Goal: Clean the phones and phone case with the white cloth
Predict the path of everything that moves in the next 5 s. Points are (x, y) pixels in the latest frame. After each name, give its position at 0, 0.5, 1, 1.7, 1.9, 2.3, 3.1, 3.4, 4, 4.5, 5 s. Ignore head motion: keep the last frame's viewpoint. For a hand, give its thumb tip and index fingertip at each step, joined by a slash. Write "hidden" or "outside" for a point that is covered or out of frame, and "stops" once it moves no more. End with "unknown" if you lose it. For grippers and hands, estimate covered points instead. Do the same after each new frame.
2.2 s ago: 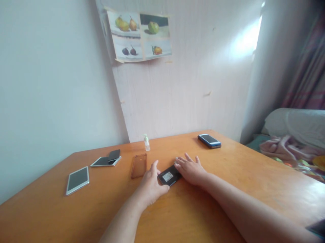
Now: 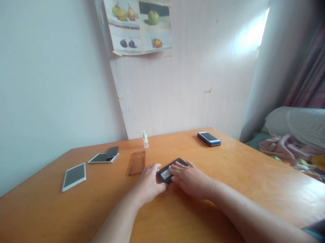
black phone with white sticker: (172, 171) (173, 168) (171, 172) (173, 167) (172, 167) (169, 166) (169, 167) (170, 167) (171, 164) (168, 166) (169, 167)
small white cloth: (170, 167) hidden hidden (182, 152) (183, 151) (174, 158) (174, 162) (178, 160) (164, 168) hidden hidden
left hand: (165, 185)/(163, 168) (166, 184)/(162, 165) (165, 184)/(159, 174) (163, 178)/(160, 169) (161, 173)/(158, 167) (161, 173)/(160, 165) stops
right hand: (173, 179)/(166, 175) (165, 182)/(157, 177) (182, 163)/(176, 159) (185, 156)/(185, 157) (186, 155)/(185, 158) (179, 162)/(178, 161) (178, 162)/(175, 162) (179, 159)/(175, 161) (169, 171)/(165, 164) (171, 167)/(166, 158) (174, 161)/(171, 154)

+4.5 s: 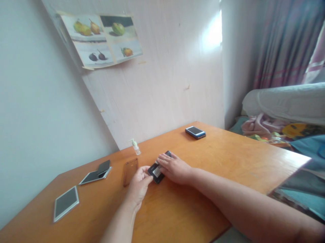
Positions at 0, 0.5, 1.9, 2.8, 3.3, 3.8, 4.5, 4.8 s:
small white cloth: hidden hidden (163, 159) hidden hidden hidden hidden (158, 178)
right hand: (162, 169)/(157, 161) (164, 162)/(161, 156) (169, 173)/(163, 159) (166, 184)/(157, 170) (165, 183)/(158, 170) (162, 196)/(158, 179) (161, 195)/(156, 176) (161, 192)/(158, 177)

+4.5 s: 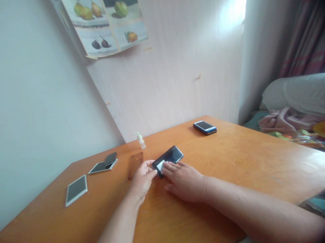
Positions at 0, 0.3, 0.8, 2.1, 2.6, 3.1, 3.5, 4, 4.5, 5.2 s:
small white cloth: hidden (162, 174) (173, 158) (168, 158) (166, 156) (168, 152) (167, 151) (172, 150) (168, 154) hidden
right hand: (165, 191)/(160, 172) (165, 189)/(162, 173) (171, 172)/(170, 161) (171, 167)/(168, 156) (169, 167)/(167, 155) (168, 165)/(167, 152) (167, 164)/(167, 151) (169, 162)/(171, 150) (166, 169)/(167, 154) (164, 185)/(158, 169)

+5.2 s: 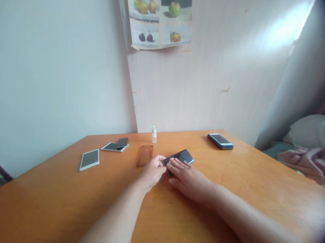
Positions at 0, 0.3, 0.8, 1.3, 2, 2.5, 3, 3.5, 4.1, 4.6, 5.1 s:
right hand: (171, 182)/(167, 165) (173, 177)/(165, 163) (175, 176)/(165, 163) (176, 182)/(164, 169) (178, 186)/(164, 173) (185, 183)/(174, 171) (186, 177)/(176, 167) (185, 169)/(180, 161) (183, 166)/(180, 158) (181, 166)/(175, 157) (182, 164)/(178, 154)

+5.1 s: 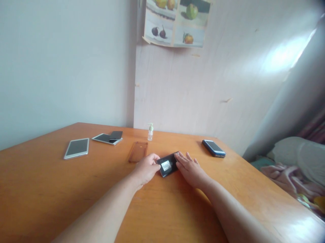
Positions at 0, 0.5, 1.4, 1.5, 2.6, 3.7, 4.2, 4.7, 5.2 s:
small white cloth: hidden hidden hidden hidden (175, 157) (193, 150) (178, 160) (175, 158) (173, 158)
left hand: (161, 168)/(161, 163) (161, 168)/(162, 164) (163, 165)/(164, 160) (163, 165)/(163, 159) (163, 164)/(164, 158) (161, 162)/(160, 156) (163, 164)/(162, 159) stops
right hand: (176, 166)/(173, 156) (175, 166)/(172, 156) (178, 165)/(172, 155) (184, 161)/(178, 154) (182, 165)/(174, 156) (194, 155)/(190, 157) (182, 163)/(178, 161) (175, 166)/(172, 164) (168, 173)/(164, 160)

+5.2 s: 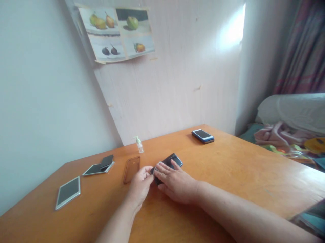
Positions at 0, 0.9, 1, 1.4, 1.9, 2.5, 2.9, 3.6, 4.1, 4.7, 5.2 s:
small white cloth: (165, 164) (164, 164) (171, 158) (172, 159) (172, 164) (159, 179) (160, 171) (169, 155) (168, 155) (174, 153) (172, 154)
right hand: (162, 181)/(156, 169) (171, 179)/(163, 166) (176, 174)/(168, 160) (178, 175)/(170, 161) (178, 179)/(169, 165) (167, 188)/(158, 180) (167, 180)/(160, 171) (171, 167)/(167, 157) (172, 162)/(168, 157) (175, 158)/(173, 154) (173, 160)/(170, 157)

